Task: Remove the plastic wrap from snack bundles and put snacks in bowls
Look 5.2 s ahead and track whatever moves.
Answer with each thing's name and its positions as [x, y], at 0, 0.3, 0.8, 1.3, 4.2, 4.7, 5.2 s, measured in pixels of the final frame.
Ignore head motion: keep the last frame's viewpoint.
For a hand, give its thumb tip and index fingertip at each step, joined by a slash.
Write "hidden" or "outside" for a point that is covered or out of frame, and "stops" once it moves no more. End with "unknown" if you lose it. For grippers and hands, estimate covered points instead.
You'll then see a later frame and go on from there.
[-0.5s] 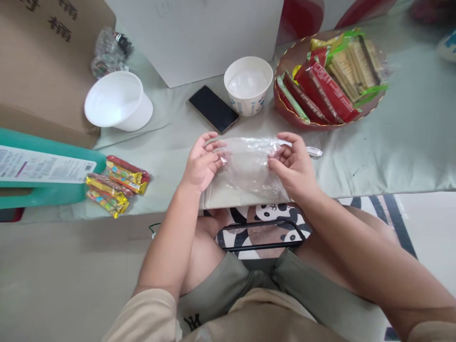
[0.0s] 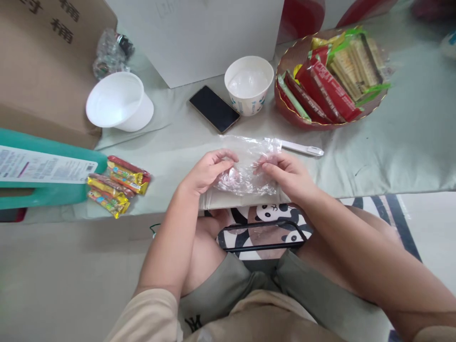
clear plastic wrap: [248, 169] [249, 170] [250, 159] [252, 152] hidden hidden hidden
plastic-wrapped bunch of silver, green and dark snacks: [112, 53] [112, 53] [112, 53] [112, 53] [106, 72] [81, 57] [132, 139]
left hand: [240, 167]/[237, 161] [230, 160]/[224, 162] [233, 167]/[226, 150] [221, 152]/[213, 144] [171, 131]/[179, 157] [173, 134]/[170, 158] [114, 154]/[128, 182]
right hand: [257, 165]/[258, 167] [267, 156]/[266, 159] [266, 156]/[270, 141] [264, 160]/[271, 162] [115, 89]/[117, 72] [75, 58]/[88, 58] [193, 171]/[191, 148]

